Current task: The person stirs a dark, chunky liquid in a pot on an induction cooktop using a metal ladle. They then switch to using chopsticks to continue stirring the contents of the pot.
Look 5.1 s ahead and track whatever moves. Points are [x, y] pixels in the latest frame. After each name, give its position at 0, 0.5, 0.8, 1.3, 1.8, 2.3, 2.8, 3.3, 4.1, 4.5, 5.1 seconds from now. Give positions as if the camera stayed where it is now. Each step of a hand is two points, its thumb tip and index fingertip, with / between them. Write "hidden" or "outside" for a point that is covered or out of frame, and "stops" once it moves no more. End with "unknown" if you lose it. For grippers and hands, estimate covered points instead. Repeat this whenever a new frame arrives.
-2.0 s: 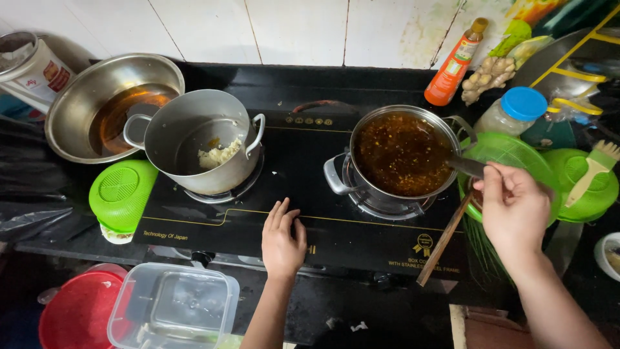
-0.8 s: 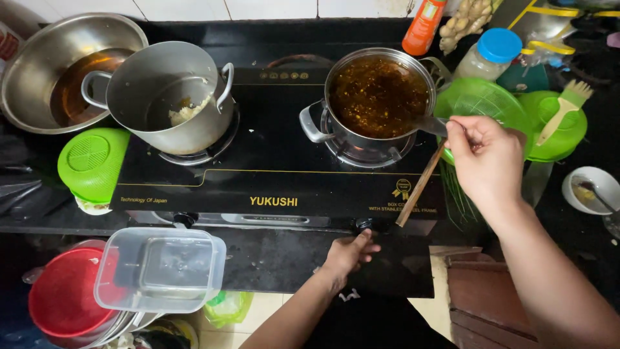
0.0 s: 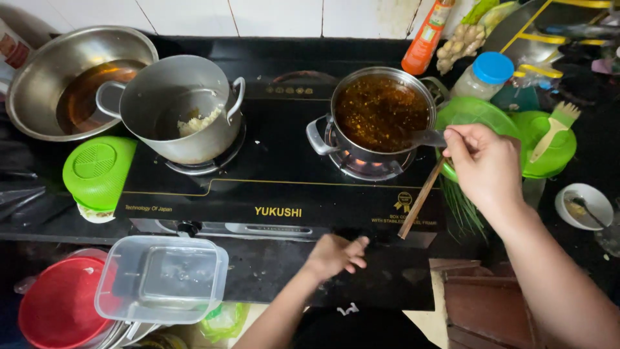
metal ladle: [420, 139] [407, 107] [394, 90] [406, 83] [428, 98] [422, 132] [420, 128] [433, 105] [437, 105] [437, 126] [414, 142]
left hand: [368, 237]/[365, 258] [276, 169]/[275, 168] [273, 175]/[270, 170] stops
right hand: [449, 133]/[446, 134] [412, 100]/[411, 95] [411, 70]/[409, 68] [440, 55]/[436, 55] [462, 84]/[459, 88] [464, 109]/[455, 118] [487, 118]/[476, 120] [506, 106]/[494, 99] [478, 128]/[474, 119] [472, 124]/[469, 136] [479, 128]/[471, 136]

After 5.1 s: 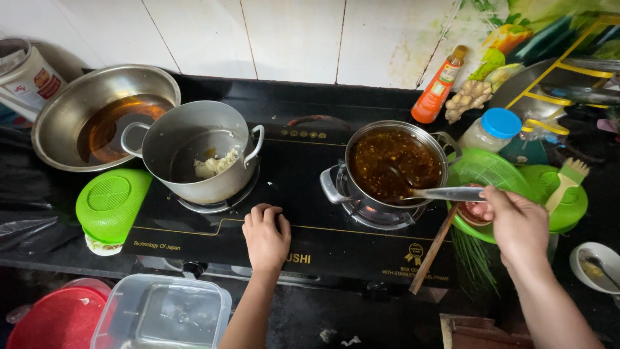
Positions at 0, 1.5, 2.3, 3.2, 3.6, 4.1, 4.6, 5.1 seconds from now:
metal ladle: [422, 194] [443, 165] [424, 197] [434, 172] [442, 167] [450, 163] [449, 183] [426, 197]
right hand: [488, 187]/[480, 193] [498, 182]/[486, 187] [465, 196]/[460, 197] [502, 180]/[496, 181] [509, 178]/[497, 190] [498, 182]/[494, 185] [493, 174]/[491, 195] [476, 188]/[468, 196]

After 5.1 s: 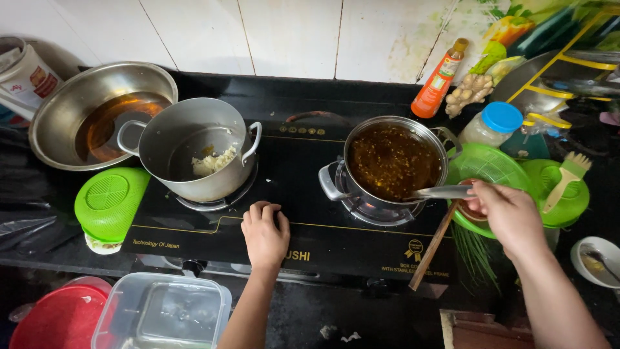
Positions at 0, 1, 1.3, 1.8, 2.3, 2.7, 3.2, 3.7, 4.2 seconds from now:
metal ladle: [426, 193] [447, 163] [449, 154] [460, 151] [449, 179] [431, 185] [416, 162] [435, 157] [446, 178]
right hand: [476, 183]/[469, 191] [514, 174]/[502, 178] [523, 171]/[506, 179] [515, 176]/[506, 178] [488, 179]/[484, 171] [466, 182]/[459, 175] [448, 157]/[443, 153] [467, 159]/[461, 155] [477, 171]/[473, 184]

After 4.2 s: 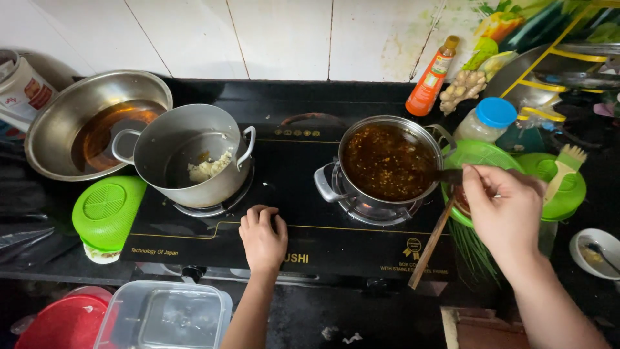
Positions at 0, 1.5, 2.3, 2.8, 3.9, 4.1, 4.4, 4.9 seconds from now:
metal ladle: [440, 175] [427, 152] [423, 179] [408, 165] [417, 184] [415, 179] [413, 168] [433, 155]
right hand: [470, 167]/[466, 181] [455, 164]/[452, 162] [451, 166]/[449, 170] [438, 159]/[434, 161] [451, 174]/[441, 189] [449, 174]/[441, 177] [469, 168]/[460, 169] [498, 163]/[486, 163]

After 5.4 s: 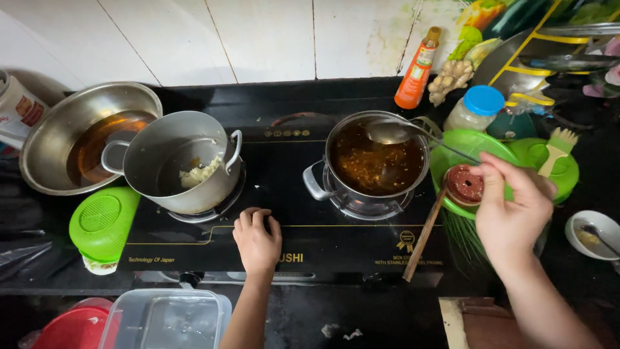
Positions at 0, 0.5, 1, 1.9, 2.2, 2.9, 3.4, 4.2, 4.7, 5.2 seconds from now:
metal ladle: [432, 138] [420, 167] [416, 184] [389, 161] [389, 157] [398, 144] [444, 151] [426, 173] [424, 178] [434, 176]
right hand: [490, 163]/[482, 157] [464, 194]/[460, 188] [454, 221]/[449, 208] [424, 193]/[421, 182] [418, 187]/[417, 171] [416, 171]/[418, 155] [450, 169]/[452, 160] [420, 178]/[430, 169] [452, 179]/[447, 167] [483, 185]/[480, 172]

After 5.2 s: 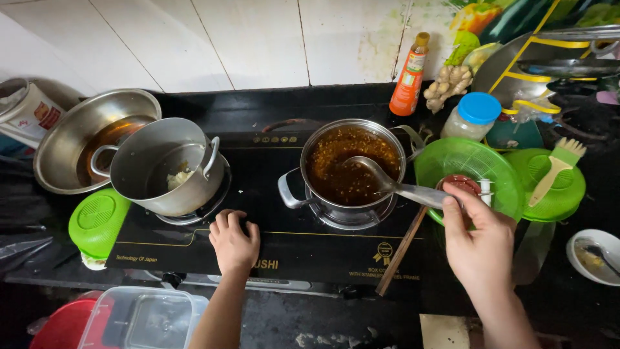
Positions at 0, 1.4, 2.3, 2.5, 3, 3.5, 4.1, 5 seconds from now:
metal ladle: [399, 189] [356, 191] [360, 166] [368, 164] [379, 164] [383, 171] [392, 185] [363, 206]
right hand: [448, 200]/[446, 186] [394, 222]/[386, 215] [392, 197]/[387, 191] [400, 192]/[392, 186] [413, 189]/[405, 180] [421, 190]/[417, 186] [432, 193]/[426, 197] [400, 227]/[392, 234]

